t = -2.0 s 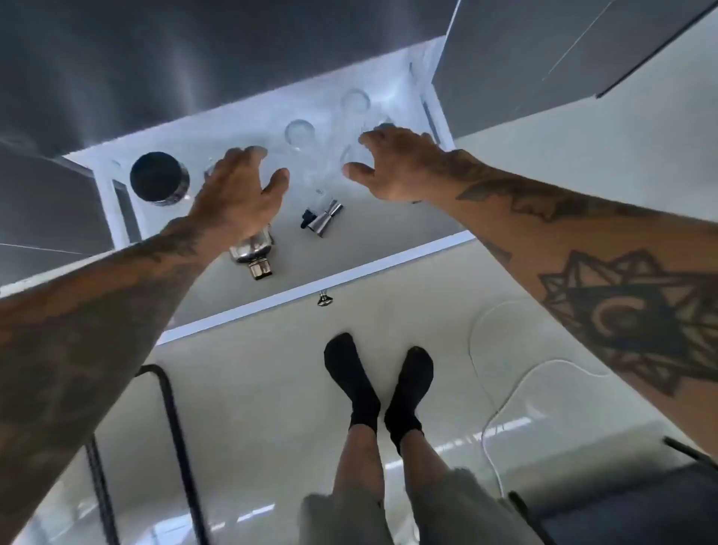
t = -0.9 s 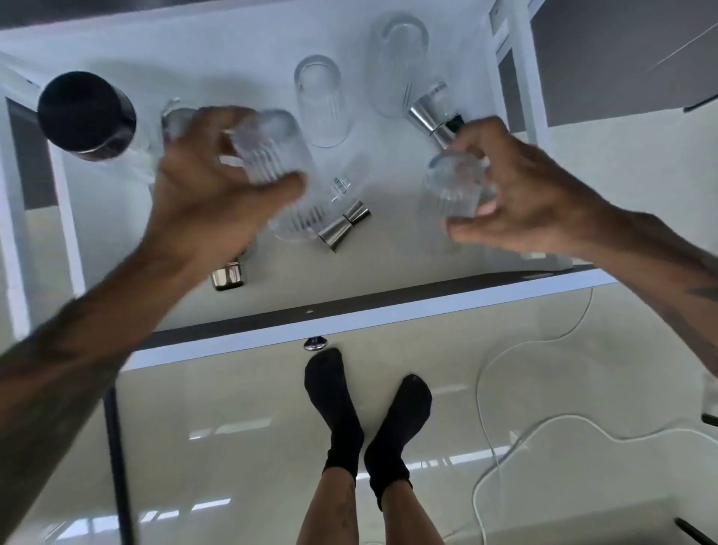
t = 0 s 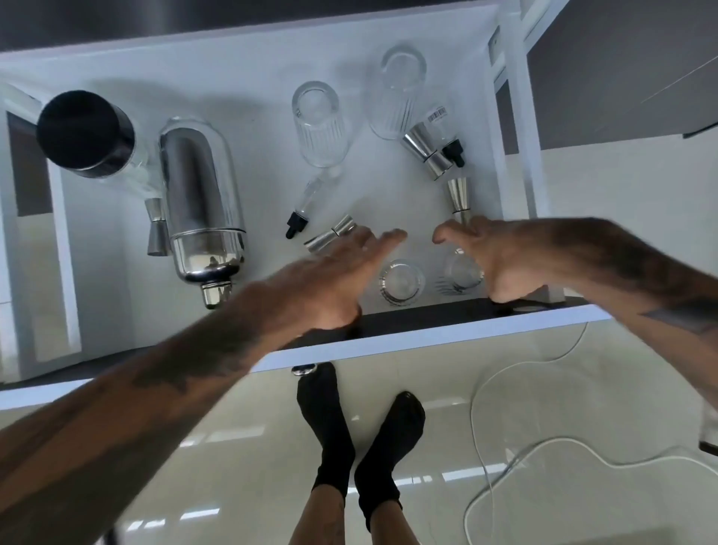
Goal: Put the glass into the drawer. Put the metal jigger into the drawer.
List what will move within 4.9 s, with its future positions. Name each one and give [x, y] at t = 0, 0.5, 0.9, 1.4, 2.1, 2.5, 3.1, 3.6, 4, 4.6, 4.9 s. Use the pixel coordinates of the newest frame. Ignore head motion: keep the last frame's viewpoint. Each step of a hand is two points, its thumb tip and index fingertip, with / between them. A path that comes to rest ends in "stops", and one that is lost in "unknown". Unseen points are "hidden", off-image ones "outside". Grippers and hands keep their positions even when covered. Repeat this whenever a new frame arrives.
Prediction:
ribbed clear glass: [320, 122] [320, 122] [310, 103] [376, 214] [384, 225] stops
ribbed clear glass: [396, 91] [396, 91] [413, 67] [449, 214] stops
steel jigger: [331, 235] [331, 235] [331, 235] [315, 199] [294, 151] [298, 151] [288, 279] [307, 297] [307, 309] stops
steel jigger: [460, 202] [460, 202] [460, 202] [460, 202] [460, 202] [413, 228] [325, 276] [339, 295] [348, 305] stops
steel jigger: [426, 151] [426, 151] [426, 151] [426, 151] [426, 151] [426, 151] [426, 151] [426, 151] [426, 151] [365, 186] [313, 181]
left hand: [354, 300]/[405, 234] [344, 136]/[300, 89] [335, 130]/[301, 78] [381, 245]/[376, 192] [295, 164]/[300, 128] [292, 171]/[300, 124] [311, 302]/[310, 276] [307, 312]/[322, 282] [282, 267]/[312, 243] [353, 175]/[367, 173] [309, 192]/[316, 164]
right hand: [500, 282]/[436, 240] [381, 107]/[398, 41] [408, 91]/[426, 20] [445, 241]/[444, 189] [484, 169]/[485, 143] [471, 182]/[473, 180] [329, 293]/[309, 260] [361, 302]/[328, 276] [361, 246]/[339, 240] [442, 152]/[452, 130] [425, 129]/[429, 104]

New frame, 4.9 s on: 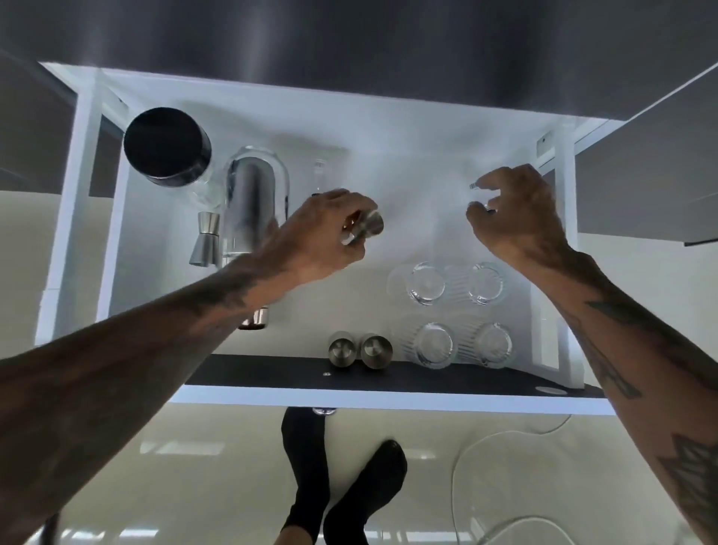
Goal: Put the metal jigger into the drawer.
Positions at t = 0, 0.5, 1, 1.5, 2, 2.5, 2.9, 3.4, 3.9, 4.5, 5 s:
steel jigger: [342, 351] [342, 351] [342, 351] [342, 351] [342, 351] [342, 351] [342, 351] [342, 351] [348, 347] [358, 272] [356, 256]
steel jigger: [376, 351] [376, 351] [376, 351] [376, 351] [377, 351] [378, 352] [363, 271] [376, 226] stops
steel jigger: [363, 227] [341, 303] [317, 344] [312, 346] [312, 346] [317, 348] [317, 267] [346, 223] stops
steel cocktail shaker: [255, 227] [255, 227] [255, 227] [255, 227] [264, 226] [217, 225] [217, 225] [217, 225] [217, 225] [217, 225] [250, 221]
left hand: [360, 238]/[370, 214] [342, 323]/[349, 295] [301, 349]/[330, 334] [277, 256]/[235, 223] [289, 266]/[247, 212] [303, 350]/[338, 331] [318, 281]/[326, 259] [346, 238]/[353, 198] [322, 354]/[347, 331] [348, 282]/[355, 266] [282, 268]/[227, 210]
right hand: [475, 203]/[480, 181] [380, 263]/[369, 255] [382, 286]/[368, 276] [376, 283]/[363, 274] [355, 331]/[334, 307] [398, 338]/[364, 335] [364, 290]/[359, 267] [377, 238]/[374, 202] [376, 346]/[348, 330] [356, 286]/[354, 260] [361, 245]/[366, 214]

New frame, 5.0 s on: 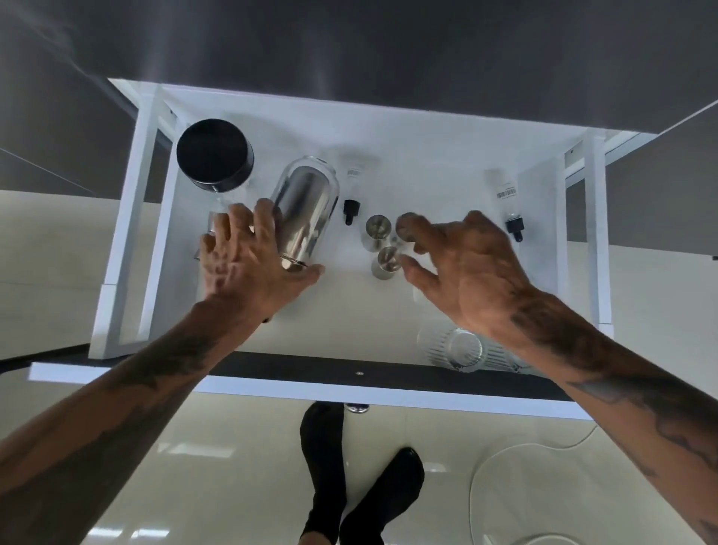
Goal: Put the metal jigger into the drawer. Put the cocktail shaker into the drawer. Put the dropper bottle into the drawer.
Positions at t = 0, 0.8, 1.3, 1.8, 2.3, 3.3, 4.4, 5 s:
steel jigger: [407, 227] [407, 227] [407, 227] [407, 227] [424, 245] [412, 291] stops
steel jigger: [377, 229] [377, 229] [377, 229] [377, 229] [353, 237] [352, 287] stops
steel cocktail shaker: [297, 225] [303, 322] [359, 326] [351, 330] stops
clear dropper bottle with black cap: [352, 197] [352, 197] [352, 197] [352, 197] [352, 197] [352, 197] [348, 185] [292, 259]
clear dropper bottle with black cap: [510, 211] [510, 211] [510, 211] [510, 211] [510, 211] [510, 211] [488, 217] [339, 224]
left hand: [317, 271]/[266, 215] [273, 352]/[301, 278] [336, 353]/[362, 286] [353, 231]/[366, 190] [354, 249]/[368, 226] [335, 284]/[338, 261] [357, 197]/[335, 180] [296, 270]/[302, 245]
right hand: [398, 250]/[401, 221] [411, 273]/[401, 256] [393, 346]/[398, 321] [444, 222]/[429, 185] [424, 258]/[418, 243] [391, 221]/[388, 205] [487, 226]/[493, 197] [343, 223]/[329, 212]

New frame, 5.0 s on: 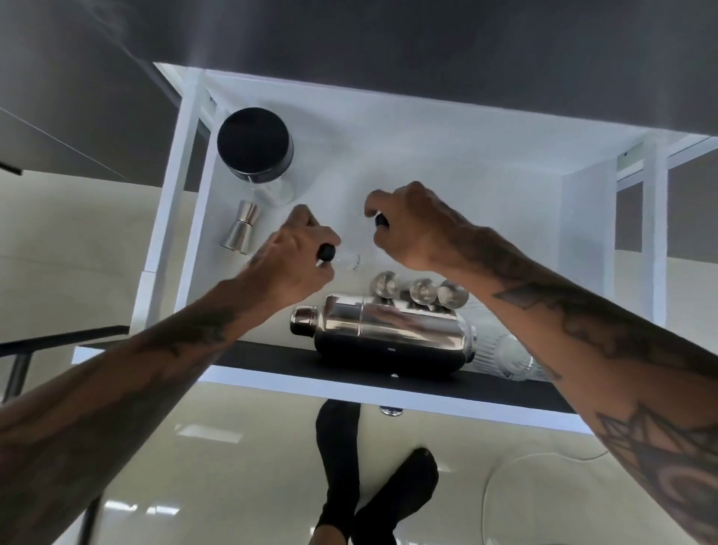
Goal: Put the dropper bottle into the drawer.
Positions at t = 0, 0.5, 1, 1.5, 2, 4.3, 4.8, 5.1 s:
steel jigger: [242, 227] [242, 227] [242, 227] [242, 227] [250, 222] [357, 279] stops
clear dropper bottle with black cap: [334, 255] [373, 244] [403, 259] [407, 266] stops
clear dropper bottle with black cap: [381, 221] [410, 234] [435, 256] [437, 267] stops
glass jar with black lid: [257, 149] [257, 149] [257, 149] [257, 149] [257, 149] [258, 150] [219, 272] [211, 310]
left hand: [331, 265]/[337, 241] [367, 246]/[382, 228] [390, 252]/[397, 258] [377, 244]/[407, 235] [270, 244]/[239, 217] [225, 137]/[229, 128] [214, 261]/[213, 241] [206, 301]/[199, 276]
right hand: [383, 220]/[367, 208] [409, 222]/[387, 227] [430, 258]/[421, 249] [423, 238]/[462, 264] [439, 200]/[459, 227] [294, 136]/[295, 143] [251, 253]/[256, 247] [246, 287]/[253, 283]

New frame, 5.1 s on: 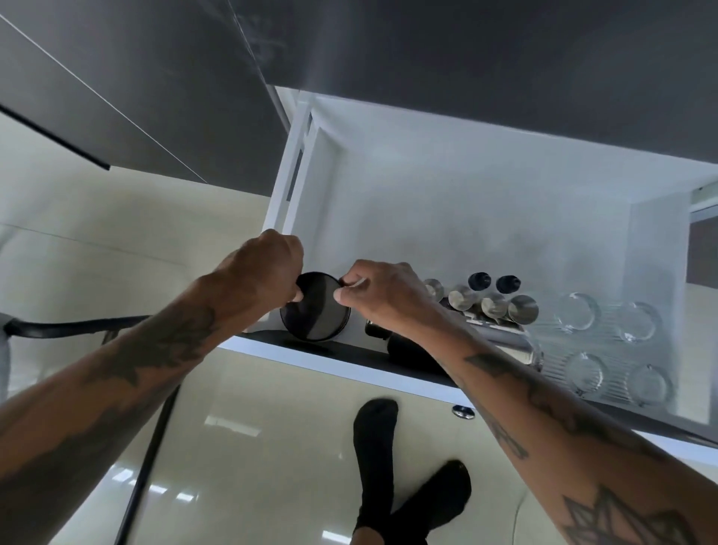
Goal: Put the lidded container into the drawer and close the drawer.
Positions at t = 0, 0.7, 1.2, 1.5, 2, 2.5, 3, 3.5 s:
glass jar with black lid: [315, 306] [368, 327] stops
white drawer with dark front: [477, 270] [477, 270] [477, 270] [477, 270] [493, 231] [491, 214] [494, 198] [496, 180]
left hand: [298, 298]/[291, 274] [352, 310]/[314, 256] [404, 348]/[385, 290] [414, 325]/[388, 275] [419, 271]/[395, 238] [423, 241]/[406, 223] [479, 245]/[458, 189] [455, 267]/[458, 223]
right hand: [337, 288]/[339, 284] [717, 377]/outside [663, 399]/[657, 351] [670, 375]/[649, 334] [602, 308]/[588, 263] [545, 264]/[548, 224] [542, 228]/[553, 191] [495, 291]/[511, 234]

